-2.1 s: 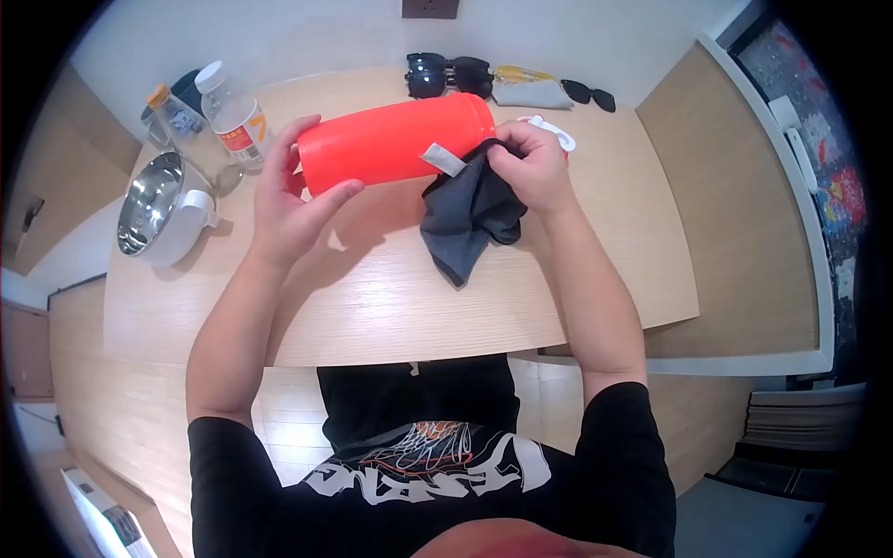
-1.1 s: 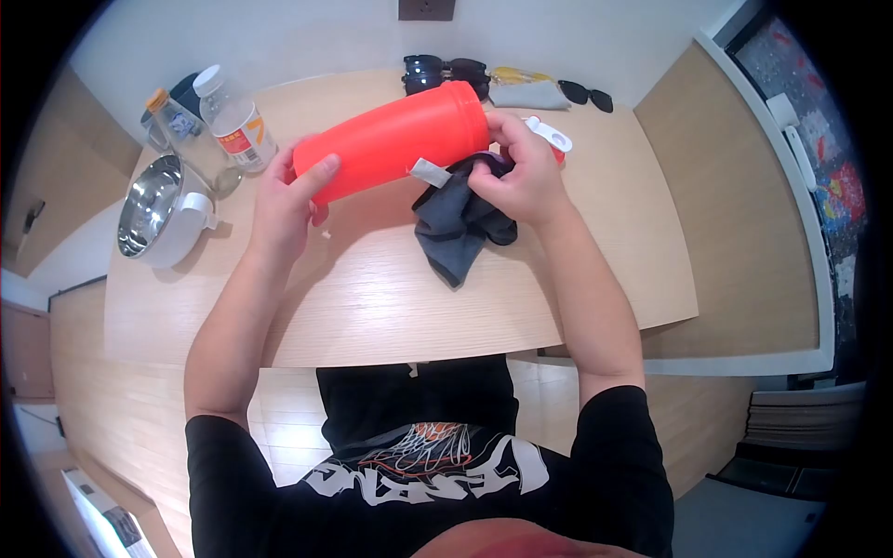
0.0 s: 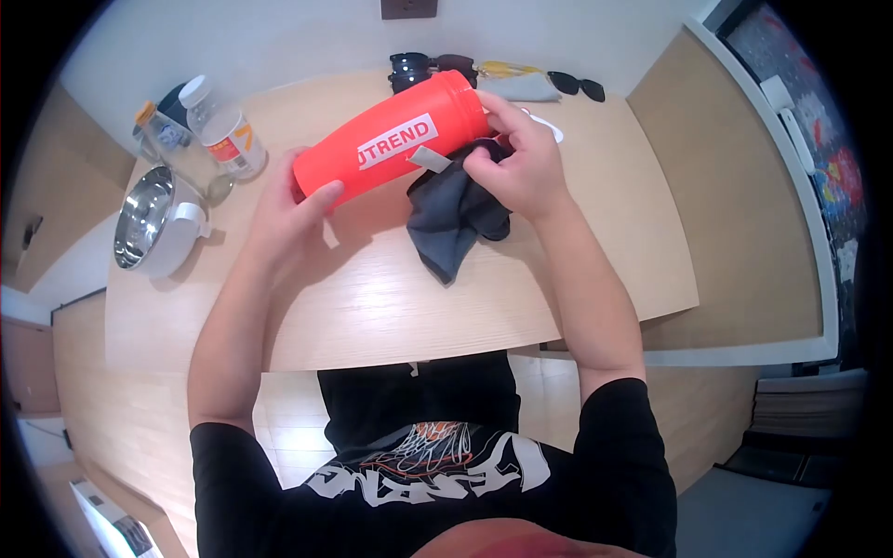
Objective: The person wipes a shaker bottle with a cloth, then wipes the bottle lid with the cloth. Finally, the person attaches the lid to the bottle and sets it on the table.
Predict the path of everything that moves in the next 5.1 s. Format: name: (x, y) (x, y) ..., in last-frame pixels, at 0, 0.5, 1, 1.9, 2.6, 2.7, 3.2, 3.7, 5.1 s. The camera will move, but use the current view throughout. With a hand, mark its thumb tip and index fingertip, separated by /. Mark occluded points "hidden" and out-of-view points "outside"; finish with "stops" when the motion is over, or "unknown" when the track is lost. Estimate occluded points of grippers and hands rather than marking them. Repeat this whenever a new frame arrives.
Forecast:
red shaker bottle: (391, 139) (382, 133) (382, 144) (380, 139) (378, 131) (377, 128) (378, 139) stops
left hand: (341, 196)/(322, 149) (333, 188)/(322, 141) (352, 204)/(308, 128) (345, 191)/(296, 122) (327, 182)/(311, 140) (311, 179)/(319, 151) (347, 193)/(296, 124) (337, 185)/(316, 142) (348, 193)/(300, 125)
right hand: (478, 152)/(465, 96) (474, 156)/(467, 82) (469, 157)/(468, 77) (468, 159)/(481, 93) (476, 157)/(485, 117) (476, 157)/(486, 119) (469, 157)/(493, 115) (475, 158)/(490, 127) (473, 156)/(490, 126)

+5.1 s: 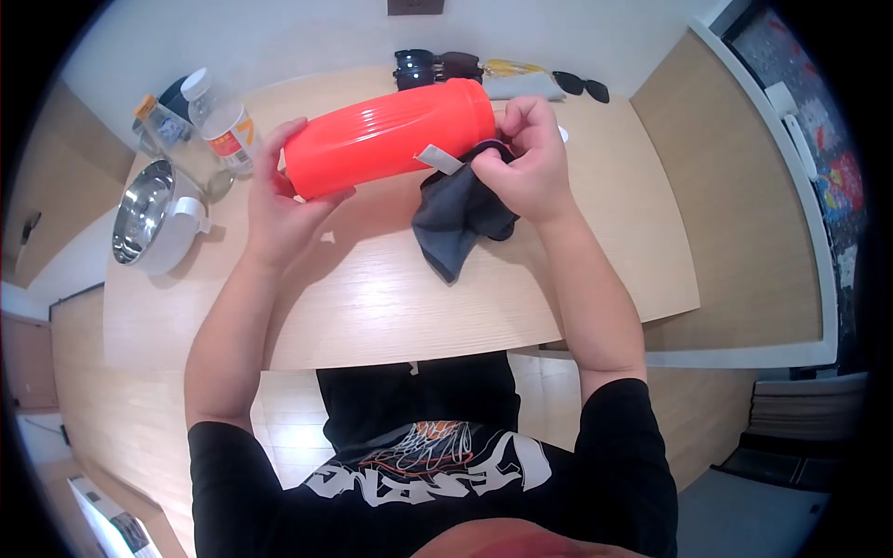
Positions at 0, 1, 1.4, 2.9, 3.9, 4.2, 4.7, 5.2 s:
red shaker bottle: (389, 138) (384, 139) (378, 131) (388, 148) (391, 156) (389, 151) (396, 151) (383, 143)
gray and purple cloth: (459, 211) (456, 211) (455, 213) (462, 181) (464, 192) (468, 201) (472, 192) (472, 188)
left hand: (353, 189)/(306, 119) (355, 195)/(316, 128) (346, 193)/(307, 126) (364, 210)/(323, 133) (354, 185)/(341, 145) (311, 156)/(336, 151) (346, 180)/(346, 154) (308, 155)/(332, 145)
right hand: (481, 154)/(499, 124) (479, 154)/(496, 133) (483, 157)/(496, 137) (504, 113)/(475, 113) (478, 115)/(468, 123) (478, 126)/(463, 130) (485, 106)/(462, 117) (489, 137)/(461, 120)

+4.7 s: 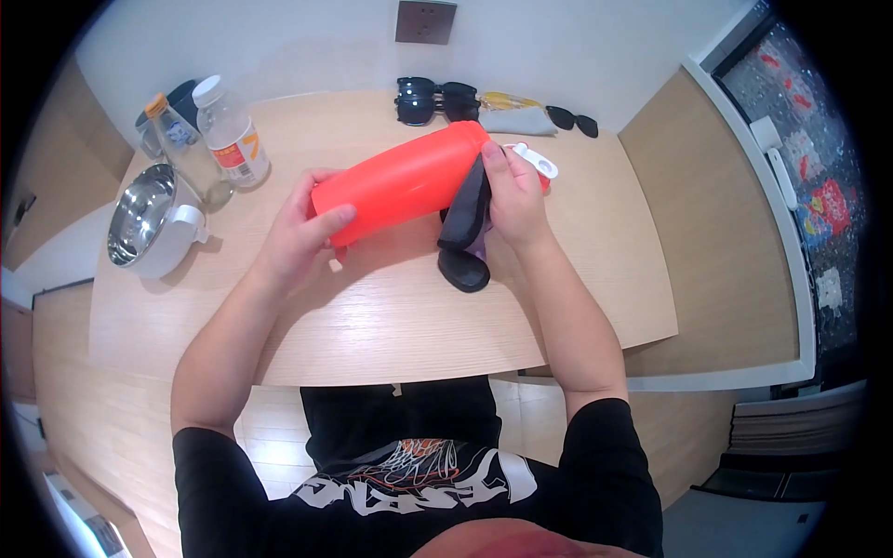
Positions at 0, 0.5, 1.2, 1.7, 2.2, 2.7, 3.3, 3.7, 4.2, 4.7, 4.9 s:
red shaker bottle: (399, 181) (388, 173) (389, 171) (389, 170) (388, 175) (388, 174) (388, 167) (388, 162) (389, 162) (385, 178) (390, 169)
left hand: (350, 205)/(349, 179) (316, 178)/(336, 169) (321, 196)/(317, 157) (301, 166)/(330, 176) (304, 169)/(323, 170) (348, 229)/(320, 154) (343, 220)/(322, 152) (349, 215)/(306, 141) (356, 204)/(316, 144) (324, 188)/(334, 176) (349, 215)/(324, 146)
right hand: (485, 144)/(462, 152) (488, 175)/(464, 156) (484, 195)/(471, 158) (485, 196)/(473, 156) (485, 204)/(471, 169) (478, 195)/(468, 156) (475, 191)/(468, 148) (479, 187)/(475, 143) (480, 185)/(476, 143) (472, 192)/(465, 149) (473, 181)/(465, 142)

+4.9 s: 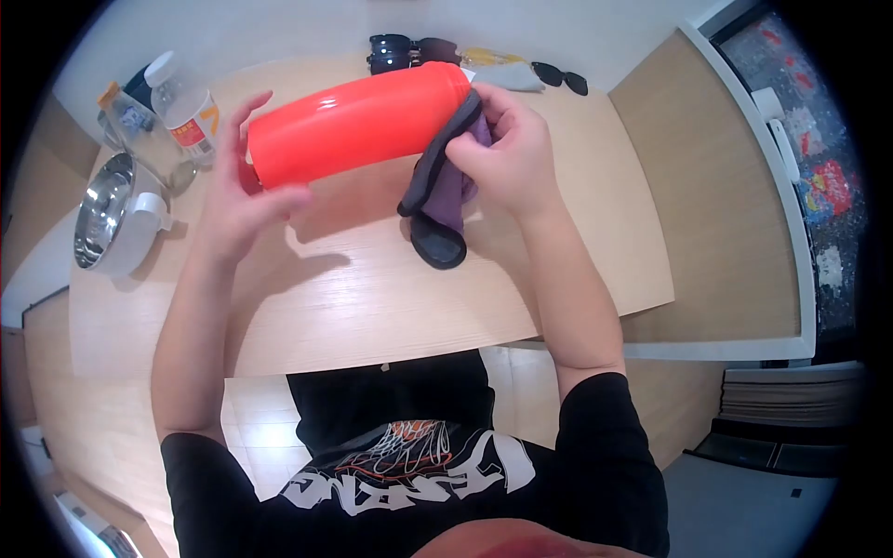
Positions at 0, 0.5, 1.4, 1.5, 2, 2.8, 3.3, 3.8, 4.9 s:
red shaker bottle: (357, 126) (365, 135) (361, 133) (362, 130) (360, 131) (357, 128) (352, 128) (370, 150) (384, 150)
gray and purple cloth: (441, 186) (445, 186) (447, 188) (446, 187) (447, 187) (452, 187) (427, 192) (450, 175) (459, 170)
left hand: (312, 181)/(283, 108) (297, 155)/(306, 162) (292, 158)/(313, 159) (298, 170)/(307, 144) (300, 171)/(300, 145) (285, 151)/(289, 142) (266, 126)/(297, 144) (330, 174)/(310, 156) (304, 186)/(342, 168)
right hand: (454, 134)/(445, 92) (462, 141)/(446, 96) (462, 148)/(451, 96) (462, 143)/(453, 93) (463, 145)/(449, 100) (466, 147)/(449, 98) (443, 136)/(422, 113) (480, 96)/(444, 111) (498, 104)/(480, 103)

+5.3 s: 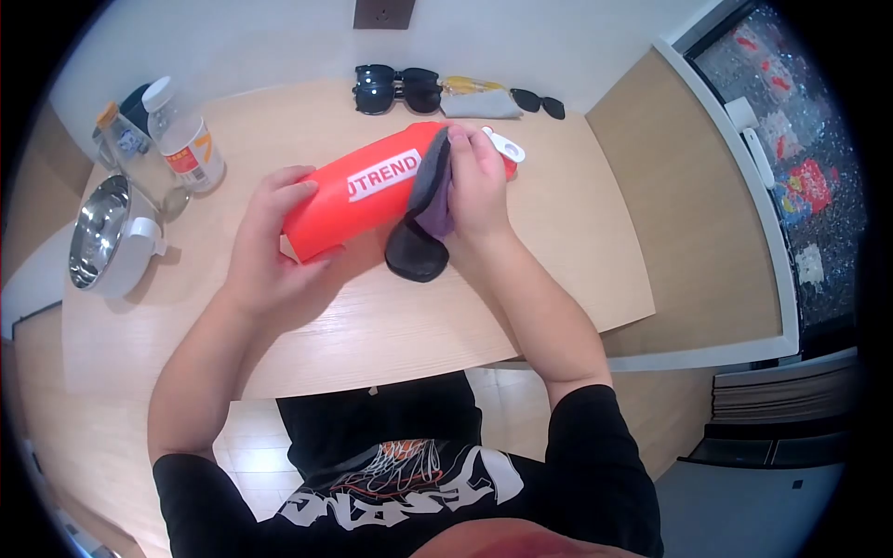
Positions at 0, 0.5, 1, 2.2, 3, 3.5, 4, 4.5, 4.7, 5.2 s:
red shaker bottle: (366, 191) (363, 174) (372, 175) (367, 180) (358, 180) (368, 172) (368, 172) (345, 154) (345, 159) (325, 169)
gray and purple cloth: (426, 209) (434, 204) (440, 211) (436, 213) (423, 208) (431, 206) (434, 206) (473, 163) (531, 108) (429, 151)
left hand: (333, 241)/(304, 175) (304, 219)/(308, 176) (281, 182)/(326, 188) (292, 192)/(315, 190) (313, 211)/(305, 179) (317, 213)/(306, 159) (332, 223)/(299, 162) (306, 198)/(275, 154) (283, 185)/(279, 165) (247, 186)/(277, 168)
right hand: (457, 130)/(441, 127) (476, 125)/(483, 92) (452, 174)/(485, 114) (469, 151)/(474, 109) (456, 133)/(458, 113) (475, 137)/(470, 116) (468, 134)/(478, 108) (542, 123)/(522, 112) (589, 123)/(545, 86) (433, 194)/(410, 134)

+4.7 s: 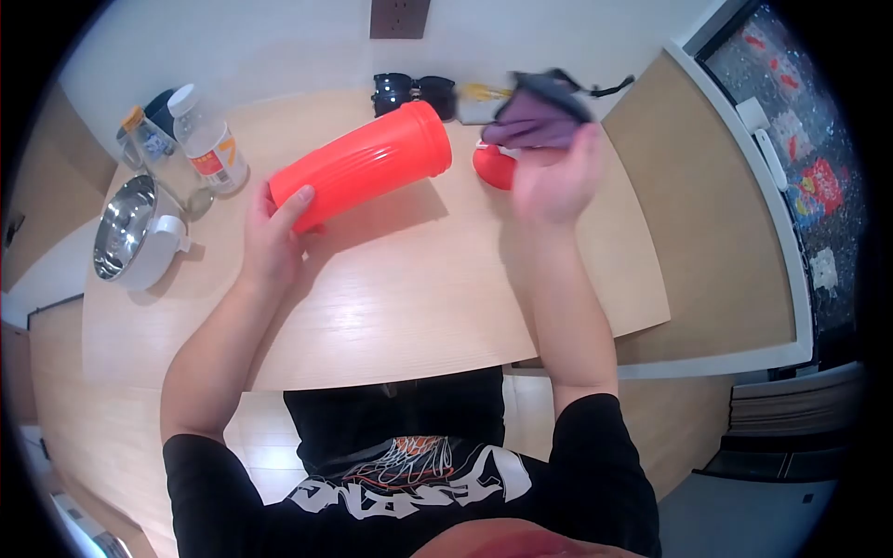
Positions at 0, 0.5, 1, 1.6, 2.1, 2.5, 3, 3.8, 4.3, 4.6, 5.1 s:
red shaker bottle: (363, 165) (345, 174) (347, 200) (369, 236) (384, 259) (364, 234) (368, 243) (335, 214) (350, 232) (332, 236) (353, 222)
gray and purple cloth: (539, 114) (441, 157) (444, 207) hidden hidden hidden hidden (428, 250) hidden hidden hidden
left hand: (304, 188)/(300, 169) (269, 189)/(298, 173) (260, 173)/(289, 169) (298, 196)/(316, 184) (343, 244)/(341, 200) (303, 210)/(313, 176) (313, 194)/(324, 189) (270, 162)/(285, 183) (280, 192)/(309, 180) (285, 248)/(284, 154) (287, 188)/(298, 164)
right hand: (596, 127)/(552, 93) (445, 198)/(423, 141) (443, 222)/(411, 217) (397, 280)/(374, 250) (354, 253)/(329, 253) (413, 278)/(384, 247) (400, 269)/(373, 259) (430, 276)/(395, 255) (400, 296)/(366, 266) (408, 330)/(353, 263) (415, 359)/(349, 262)

